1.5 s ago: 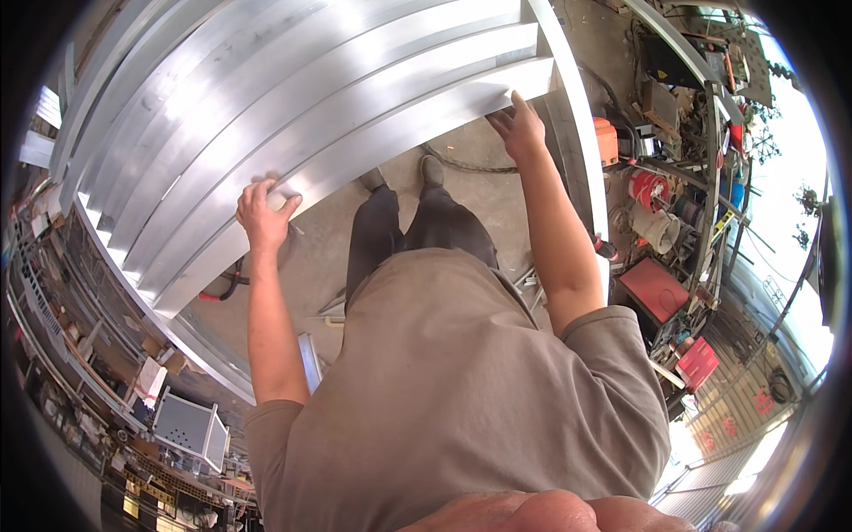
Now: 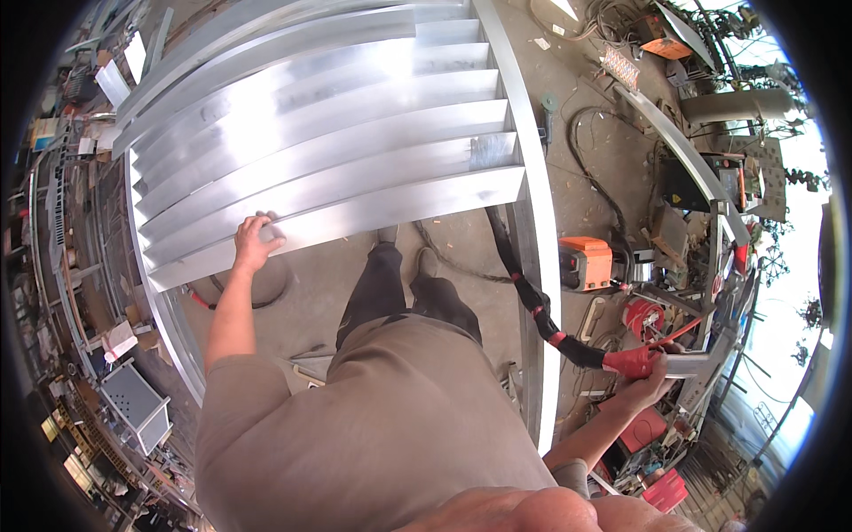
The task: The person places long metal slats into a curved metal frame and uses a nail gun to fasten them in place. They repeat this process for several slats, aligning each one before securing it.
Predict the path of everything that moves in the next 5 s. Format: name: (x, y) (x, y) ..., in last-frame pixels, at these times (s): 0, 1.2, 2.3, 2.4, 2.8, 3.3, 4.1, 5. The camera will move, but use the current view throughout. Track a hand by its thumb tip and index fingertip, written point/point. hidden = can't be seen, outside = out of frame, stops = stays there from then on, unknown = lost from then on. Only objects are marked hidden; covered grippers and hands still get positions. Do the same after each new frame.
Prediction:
handheld welding gun with red-wrapped grip: (676, 364) (551, 157) (529, 135) (528, 135) (524, 132) (525, 131) (641, 195) (568, 346)
long aluminum slat: (339, 218) (354, 229) (346, 230) (344, 231) (342, 230) (343, 228) (344, 225) (244, 252)
right hand: (665, 358)/(672, 344) (539, 175)/(564, 184) (522, 161)/(548, 164) (522, 161)/(546, 165) (518, 157)/(541, 162) (519, 156)/(541, 159) (632, 218)/(634, 219) (570, 336)/(565, 339)

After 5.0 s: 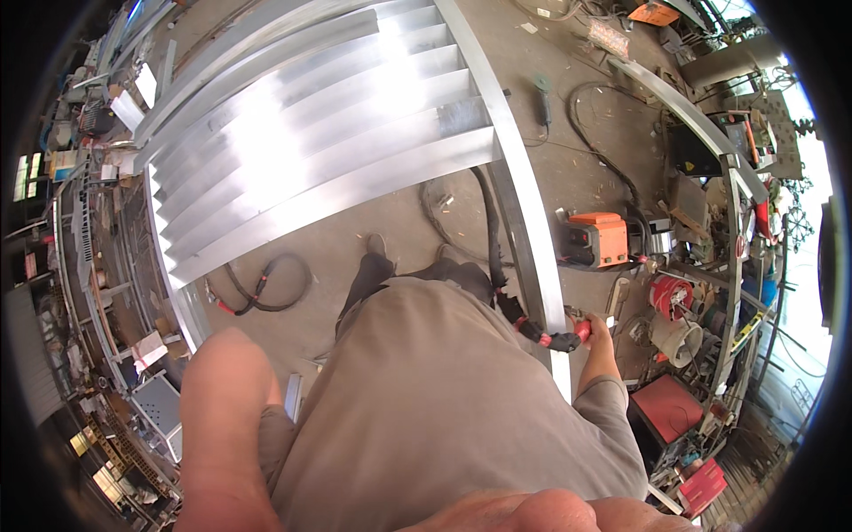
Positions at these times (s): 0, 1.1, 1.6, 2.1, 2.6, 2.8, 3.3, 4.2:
long aluminum slat: hidden (223, 96) (223, 96) (223, 96) (223, 96) (223, 96) (223, 96) (195, 136)
stack of aluminum slats: (246, 56) (240, 63) (246, 61) (248, 63) (270, 176) (286, 191) (294, 196) (316, 164)
right hand: (587, 313)/(582, 317) (292, 21)/outside (294, 17)/(313, 10) (287, 13)/(294, 9) (292, 99)/(297, 97) (291, 129)/(301, 129) (293, 114)/(302, 109) (319, 115)/(316, 78)

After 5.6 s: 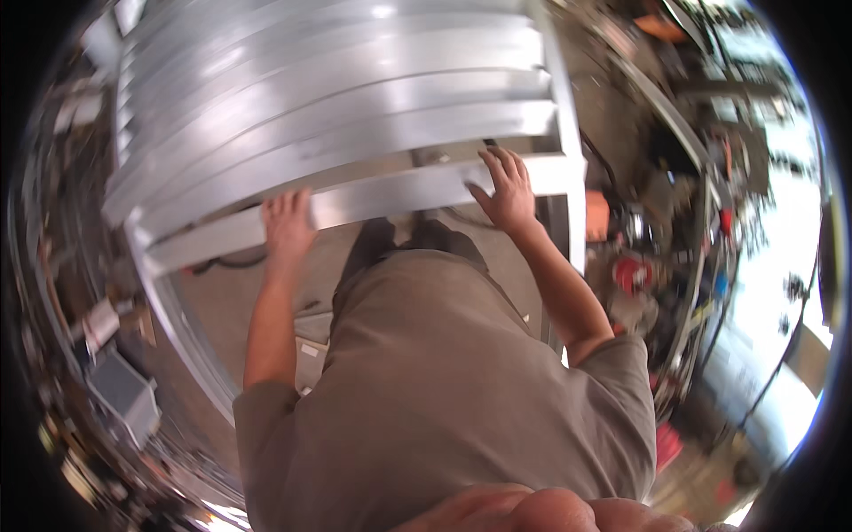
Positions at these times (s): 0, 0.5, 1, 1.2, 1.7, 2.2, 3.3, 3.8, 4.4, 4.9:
long aluminum slat: (366, 198) (384, 182) (385, 180) (386, 180) (364, 184) (356, 186) (381, 180) (381, 177) (379, 178) (380, 185)
right hand: (475, 185)/(487, 154) (534, 166)/(529, 167) (530, 161)/(526, 161) (531, 161)/(527, 162) (529, 170)/(529, 161) (538, 161)/(532, 160) (532, 160)/(534, 162) (532, 161)/(533, 161) (522, 162)/(532, 157) (595, 222)/(598, 221)

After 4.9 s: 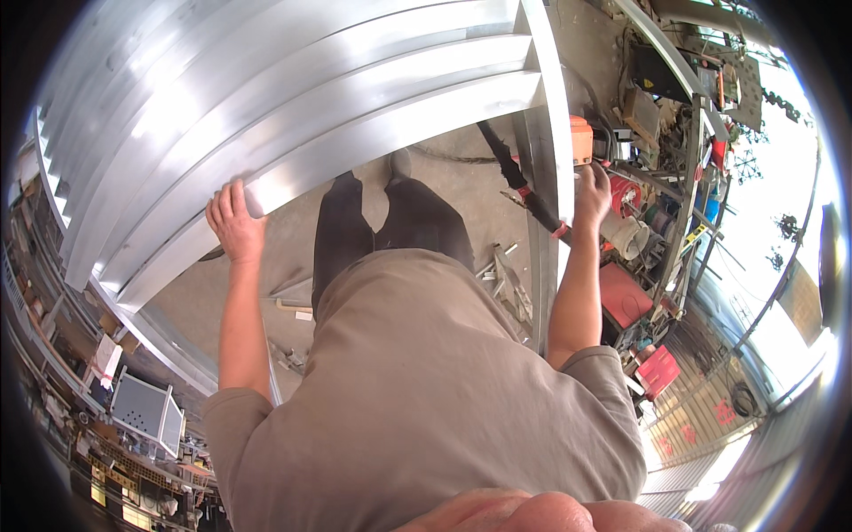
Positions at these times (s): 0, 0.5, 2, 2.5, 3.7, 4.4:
handheld welding gun with red-wrapped grip: hidden hidden (635, 59) (585, 55) (559, 49) (558, 47)
long aluminum slat: (330, 152) (319, 147) (355, 159) (362, 163) stops
right hand: (584, 167)/(586, 164) (553, 222)/(543, 227) (626, 84)/(625, 82) (580, 79)/(598, 88) (553, 74)/(575, 79) (555, 73)/(576, 77)

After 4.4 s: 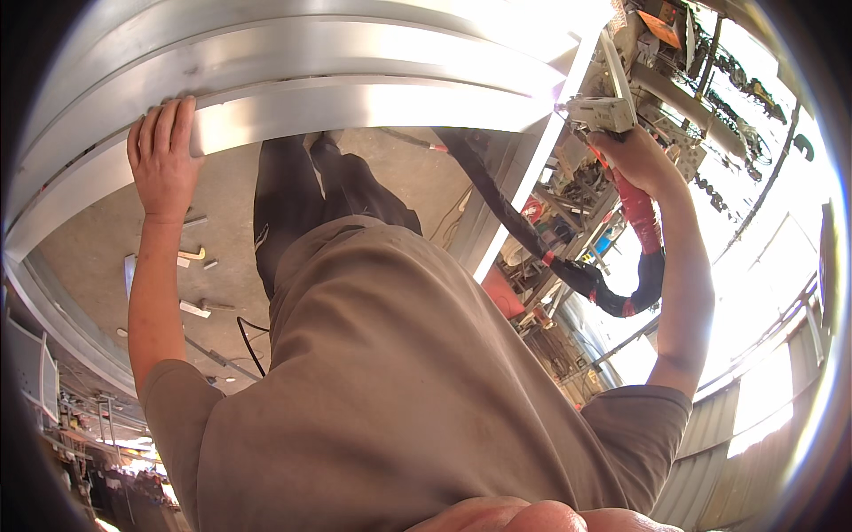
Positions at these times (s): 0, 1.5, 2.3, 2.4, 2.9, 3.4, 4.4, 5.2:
handheld welding gun with red-wrapped grip: (602, 114) (479, 239) hidden hidden hidden hidden hidden hidden
long aluminum slat: (300, 108) (241, 62) stops
long aluminum slat: hidden hidden outside outside (134, 30) (216, 184) (299, 159) (306, 140)
left hand: (191, 141)/(189, 95) (243, 217)/(220, 187) unknown
right hand: (590, 136)/(597, 142) (478, 234)/(472, 233) (494, 237)/(493, 238) (512, 236)/(518, 238) (559, 149)/(561, 131) (533, 165)/(544, 157) (492, 155)/(474, 146) (491, 138)/(482, 128)

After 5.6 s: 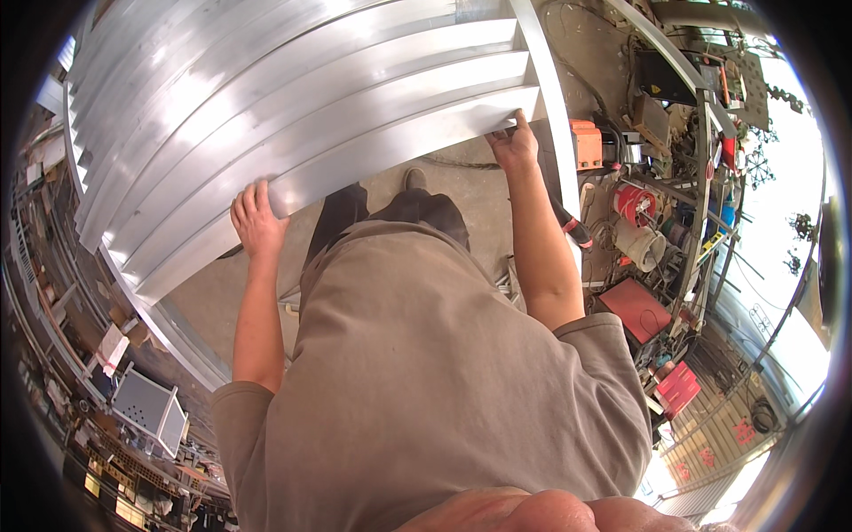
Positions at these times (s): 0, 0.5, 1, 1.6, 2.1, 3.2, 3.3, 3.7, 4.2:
handheld welding gun with red-wrapped grip: hidden hidden hidden hidden hidden hidden hidden (732, 283) (777, 167)

